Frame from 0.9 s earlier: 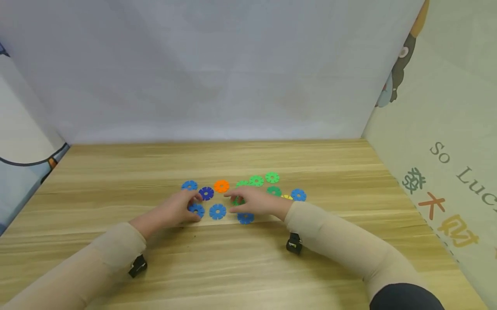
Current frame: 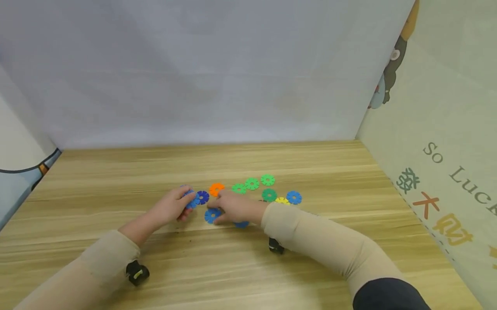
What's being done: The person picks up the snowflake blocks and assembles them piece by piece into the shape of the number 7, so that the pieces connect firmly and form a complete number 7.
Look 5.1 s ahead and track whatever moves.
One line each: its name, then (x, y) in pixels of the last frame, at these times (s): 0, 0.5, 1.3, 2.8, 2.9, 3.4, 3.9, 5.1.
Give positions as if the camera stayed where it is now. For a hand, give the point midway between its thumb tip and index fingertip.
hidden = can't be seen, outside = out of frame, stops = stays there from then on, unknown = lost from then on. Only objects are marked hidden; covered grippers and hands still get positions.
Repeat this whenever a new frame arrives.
blue snowflake block: (192, 200) (192, 199) (197, 197) (203, 191) (203, 191) (201, 191) (206, 191) (207, 197)
blue snowflake block: (213, 216) (221, 210) (227, 189) (220, 187) (220, 186) (218, 188) (219, 189) (220, 194)
left hand: (196, 195) (193, 193) (199, 190) (208, 183) (208, 183) (205, 184) (209, 186) (210, 190)
right hand: (209, 211) (219, 207) (228, 190) (221, 186) (221, 186) (219, 188) (219, 190) (222, 194)

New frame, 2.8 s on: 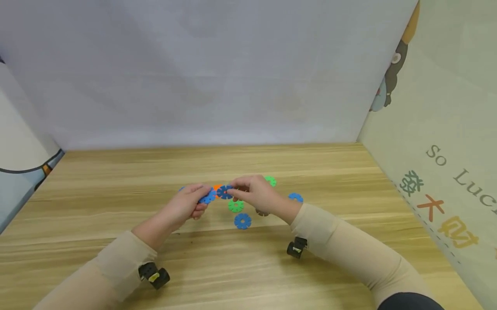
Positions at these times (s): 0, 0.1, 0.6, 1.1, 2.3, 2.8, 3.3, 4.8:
blue snowflake block: (242, 221) (242, 221) (242, 221) (242, 221) (242, 221) (242, 221) (242, 221) (238, 193)
right hand: (225, 191) (225, 192) (224, 193) (223, 195) (226, 200) (229, 200) (240, 211) (236, 195)

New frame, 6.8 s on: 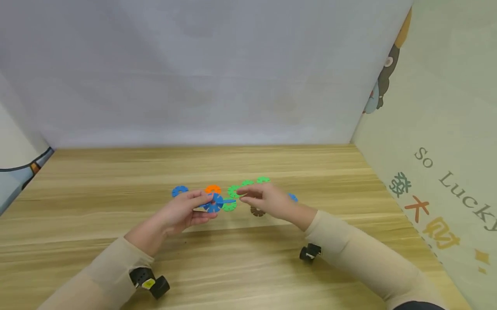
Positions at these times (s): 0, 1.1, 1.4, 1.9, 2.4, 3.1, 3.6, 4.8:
blue snowflake block: (292, 198) (292, 198) (290, 199) (290, 200) (286, 192) (254, 188) (247, 190) (240, 199)
left hand: (213, 196) (214, 198) (214, 197) (214, 197) (214, 197) (217, 190) (215, 189) (223, 197)
right hand: (237, 194) (281, 191) (283, 195) (283, 197) (282, 190) (255, 187) (248, 190) (242, 199)

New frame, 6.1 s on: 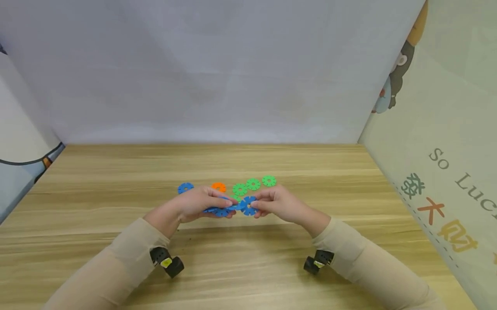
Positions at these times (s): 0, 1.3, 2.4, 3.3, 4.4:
blue snowflake block: (210, 210) (198, 196) (166, 195) (174, 198) (199, 207)
blue snowflake block: (222, 208) (209, 196) (178, 194) (187, 198) (211, 207)
blue snowflake block: (236, 207) (220, 191) (190, 189) (199, 193) (223, 203)
blue snowflake block: (248, 206) (234, 188) (204, 185) (211, 189) (235, 200)
blue snowflake block: (186, 189) hidden hidden (222, 190) (247, 193)
navy snowflake block: hidden hidden (206, 195) (226, 202) (227, 208)
orange snowflake block: (219, 188) (219, 188) (219, 188) (240, 186) hidden
light green snowflake block: (239, 204) (239, 204) (239, 204) (238, 204) (248, 216)
light green snowflake block: (240, 189) hidden hidden (256, 186) hidden
light green snowflake block: (253, 184) (253, 184) (253, 184) (263, 179) (265, 176)
light green snowflake block: (269, 181) (269, 181) (269, 181) (276, 178) (279, 178)
dark green snowflake block: (276, 196) (276, 196) (276, 196) (272, 188) (287, 190)
left hand: (233, 202) (221, 188) (191, 184) (199, 188) (223, 193)
right hand: (246, 202) (244, 187) (200, 193) (225, 201) (241, 193)

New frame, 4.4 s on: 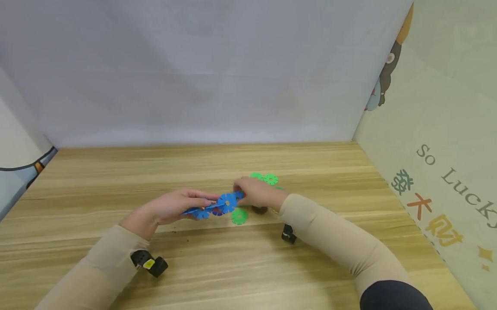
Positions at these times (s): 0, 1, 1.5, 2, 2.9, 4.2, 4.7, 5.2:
blue snowflake block: (190, 212) (190, 219) (193, 218) hidden hidden (181, 217) (175, 221) (176, 227)
blue snowflake block: (202, 211) (204, 216) (208, 215) (211, 217) (208, 221) (196, 215) (190, 218) (191, 222)
blue snowflake block: (214, 207) (217, 209) (221, 209) (224, 212) (222, 215) (209, 210) (204, 212) (204, 216)
blue snowflake block: (227, 203) (228, 205) (232, 206) (236, 209) (234, 214) (221, 207) (217, 210) (216, 212)
blue snowflake block: (238, 195) (244, 195) (248, 200) (251, 204) (247, 211) (234, 203) (229, 206) (228, 208)
left hand: (214, 197) (225, 203) (229, 204) (232, 207) (232, 211) (220, 204) (214, 208) (214, 210)
right hand: (233, 195) (244, 193) (246, 198) (247, 204) (243, 211) (248, 207) (245, 207) (255, 206)

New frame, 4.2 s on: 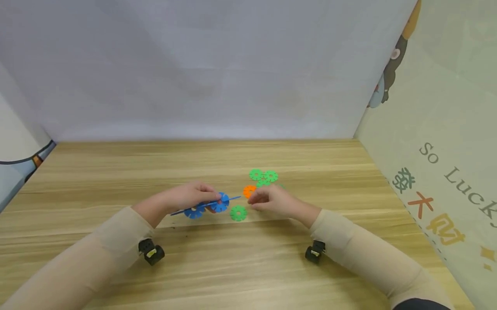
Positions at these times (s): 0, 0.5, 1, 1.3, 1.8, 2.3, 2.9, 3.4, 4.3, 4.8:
blue snowflake block: (179, 212) (173, 216) (173, 222) (177, 224) (180, 219) (180, 217) (180, 216) (177, 213) (181, 212) (188, 215)
blue snowflake block: (220, 202) (216, 205) (214, 207) (217, 206) (221, 204) (221, 204) (221, 205) (219, 201) (218, 198) (226, 192)
blue snowflake block: (233, 198) (228, 201) (227, 203) (229, 200) (234, 197) (234, 199) (235, 200) (232, 198) (233, 192) (237, 185)
brown snowflake block: (259, 204) (259, 204) (260, 204) (258, 205) (252, 191) (250, 195) (250, 196) (246, 194) (242, 188) (244, 179)
left hand: (219, 199) (212, 203) (213, 205) (216, 204) (227, 196) (227, 197) (227, 197) (226, 195) (227, 188) (229, 183)
right hand: (247, 202) (245, 203) (254, 202) (255, 199) (251, 187) (248, 190) (248, 191) (245, 190) (241, 183) (244, 175)

